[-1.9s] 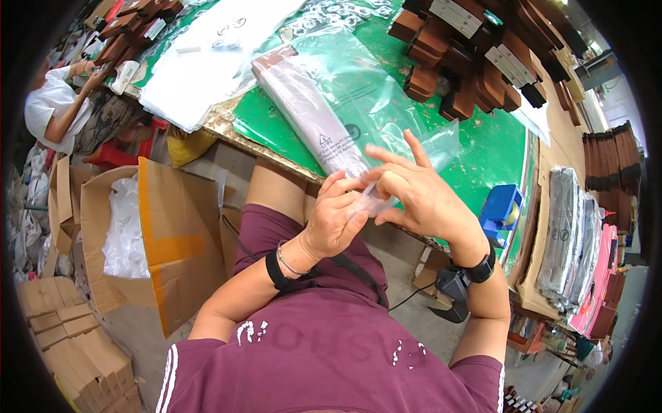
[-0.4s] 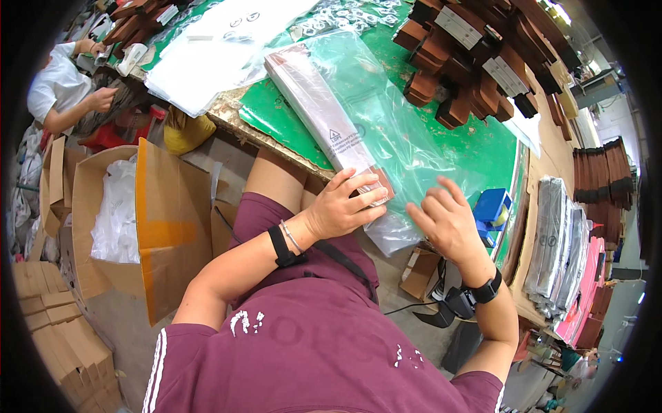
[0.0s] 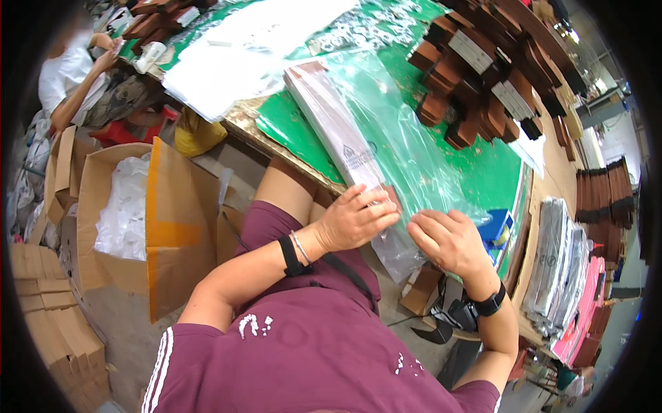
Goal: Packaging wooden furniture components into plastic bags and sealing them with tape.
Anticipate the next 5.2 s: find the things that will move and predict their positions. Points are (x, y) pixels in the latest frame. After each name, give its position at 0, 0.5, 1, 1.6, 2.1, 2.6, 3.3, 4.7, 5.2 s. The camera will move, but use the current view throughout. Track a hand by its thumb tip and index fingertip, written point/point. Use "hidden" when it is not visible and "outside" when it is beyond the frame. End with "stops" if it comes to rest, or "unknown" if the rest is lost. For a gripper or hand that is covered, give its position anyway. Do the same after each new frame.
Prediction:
left hand: (379, 224)/(393, 215) (346, 191)/(349, 170) (290, 89)/(304, 70) (357, 262)/(387, 236) (373, 231)/(378, 221) (356, 217)/(368, 210) (376, 227)/(359, 183) (366, 210)/(361, 212) (364, 219)/(358, 218)
right hand: (424, 241)/(414, 227) (407, 235)/(396, 223) (411, 241)/(414, 237) (405, 242)/(405, 236) (395, 231)/(400, 225) (380, 211)/(397, 214) (383, 207)/(395, 213) (395, 238)/(400, 220) (387, 232)/(395, 227)

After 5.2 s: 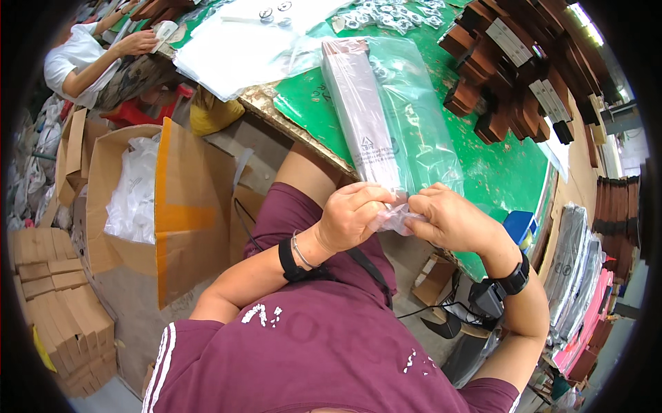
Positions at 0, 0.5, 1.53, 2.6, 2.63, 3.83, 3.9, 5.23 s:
left hand: (388, 211)/(382, 209) (382, 200)/(389, 186) (393, 238)/(408, 198) (389, 229)/(403, 196) stops
right hand: (411, 227)/(419, 221) (400, 197)/(414, 204) (422, 186)/(428, 182) (466, 193)/(470, 188) (467, 190)/(473, 187) (470, 191)/(475, 171) (459, 192)/(461, 185) (489, 159)/(494, 171)

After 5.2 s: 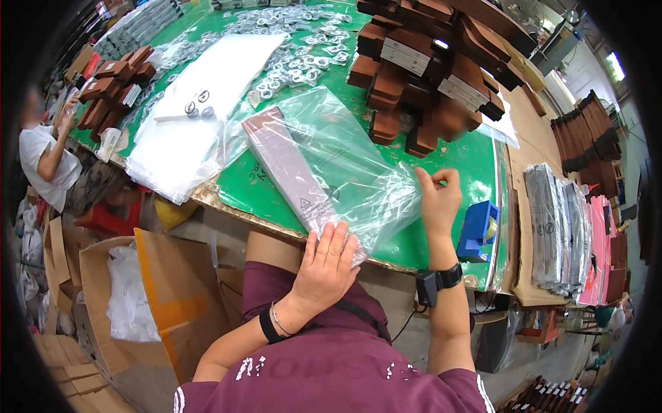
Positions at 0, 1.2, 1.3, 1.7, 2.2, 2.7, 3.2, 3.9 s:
brown wooden boards in a clear plastic bag: (294, 178) (295, 175) (295, 176) (297, 168) (295, 162) (299, 169) (314, 174) (308, 180)
left hand: (352, 270)/(353, 238) (345, 242)/(346, 227) (342, 241)/(345, 226) (341, 238)/(344, 218) (330, 219)/(335, 198) (293, 92)/(290, 83) (307, 113)/(299, 116) (267, 128)/(273, 129)
right hand: (425, 172)/(435, 179) (364, 236)/(367, 227) (363, 244)/(363, 233) (350, 250)/(348, 224) (335, 256)/(333, 229) (346, 252)/(339, 227) (368, 252)/(367, 226) (373, 244)/(374, 220)

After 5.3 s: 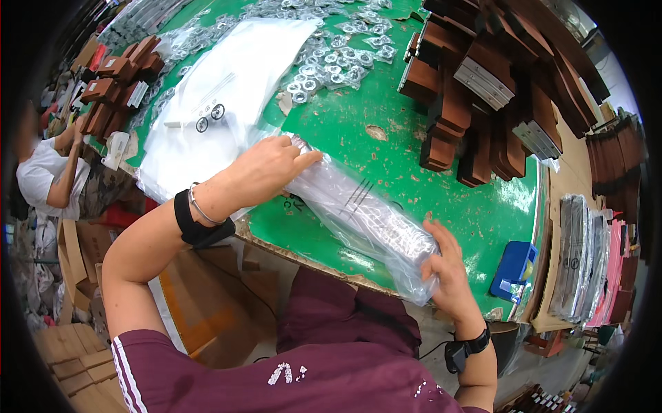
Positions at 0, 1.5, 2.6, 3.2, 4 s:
brown wooden boards in a clear plastic bag: (357, 206) (360, 203) (366, 213) (378, 174) (385, 182)
left hand: (279, 176)/(315, 155) (286, 174)/(314, 168) (311, 154)/(299, 151) (323, 114)/(304, 115) (313, 160)/(315, 139)
right hand: (425, 271)/(431, 274) (422, 275)/(428, 281) (440, 238)/(448, 237) (452, 219)/(455, 214) (456, 204)/(453, 186)

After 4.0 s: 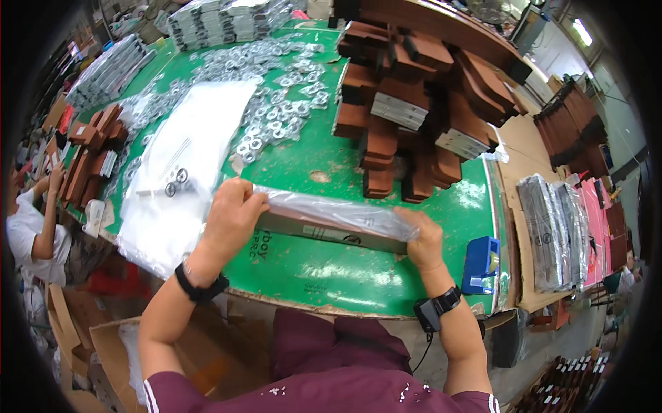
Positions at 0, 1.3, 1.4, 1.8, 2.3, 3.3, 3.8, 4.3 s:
left hand: (267, 214)/(265, 195) (357, 236)/(352, 222) (356, 237)/(348, 224) (358, 237)/(384, 220) (377, 230)/(407, 223) (378, 230)/(404, 212) (380, 232)/(405, 206) (382, 230)/(400, 201)
right hand: (405, 224)/(398, 210) (404, 253)/(396, 244) (403, 254)/(395, 243) (400, 254)/(396, 241) (416, 261)/(415, 253) (406, 228)/(401, 236) (418, 215)/(413, 220) (410, 220)/(408, 229)

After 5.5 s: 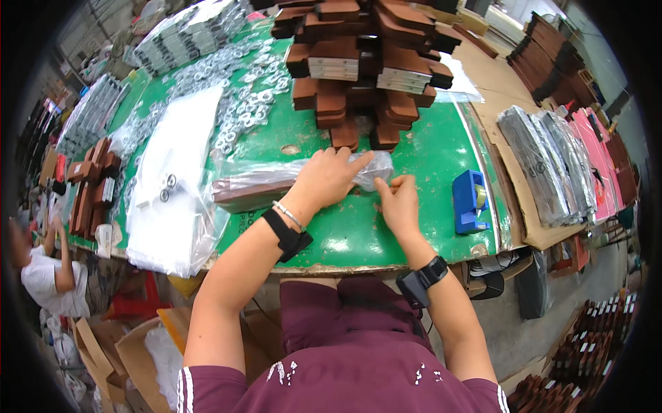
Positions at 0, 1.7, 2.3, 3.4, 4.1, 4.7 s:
brown wooden boards in a clear plastic bag: (303, 180) (299, 176) (301, 178) (297, 176) (297, 179) (303, 195)
left hand: (350, 181)/(370, 154) (349, 174)/(362, 146) (352, 176)/(361, 145) (351, 171)/(361, 144) (358, 171)/(358, 143) (365, 187)/(359, 162)
right hand: (377, 180)/(391, 183) (374, 167)/(381, 173) (384, 163)/(384, 167) (369, 169)/(372, 183) (367, 172)/(385, 182) (375, 177)/(388, 185)

